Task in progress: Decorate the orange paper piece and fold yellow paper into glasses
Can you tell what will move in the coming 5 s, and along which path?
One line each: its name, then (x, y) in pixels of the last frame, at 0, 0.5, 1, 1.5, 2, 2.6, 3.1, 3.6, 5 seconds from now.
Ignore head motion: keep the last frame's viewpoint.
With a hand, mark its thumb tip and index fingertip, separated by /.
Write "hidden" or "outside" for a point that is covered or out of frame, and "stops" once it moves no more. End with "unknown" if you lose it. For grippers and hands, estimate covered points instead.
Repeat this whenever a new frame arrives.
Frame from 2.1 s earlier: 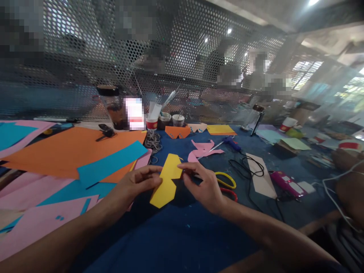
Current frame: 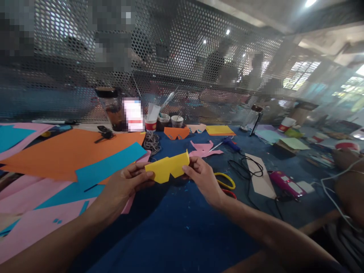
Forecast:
yellow paper glasses: (168, 167) (168, 169) (167, 170) (166, 171) (164, 170) (165, 171) (171, 183) (176, 204) (173, 235)
left hand: (155, 171)/(153, 164) (156, 172)/(154, 166) (153, 171)/(154, 164) (151, 168)/(152, 162) (150, 169)/(149, 159) (150, 168)/(149, 161) (157, 179)/(156, 170) (159, 188)/(166, 183) (167, 193)/(166, 204)
right hand: (182, 165)/(185, 162) (184, 164)/(185, 157) (183, 167)/(183, 158) (190, 160)/(186, 154) (186, 162)/(193, 142) (181, 170)/(192, 142) (196, 151)/(189, 152) (175, 176)/(173, 174) (168, 192)/(168, 193)

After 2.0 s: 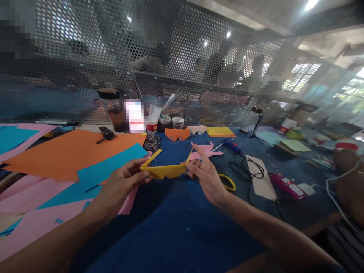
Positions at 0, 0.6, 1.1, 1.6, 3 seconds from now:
yellow paper glasses: (165, 171) (166, 172) (172, 183) (177, 205) (174, 236)
left hand: (151, 170)/(150, 160) (151, 169)/(150, 162) (158, 180)/(157, 171) (160, 189)/(167, 184) (168, 194)/(167, 205)
right hand: (187, 163)/(194, 144) (182, 171)/(193, 144) (197, 153)/(190, 153) (176, 177)/(174, 175) (169, 193)/(169, 194)

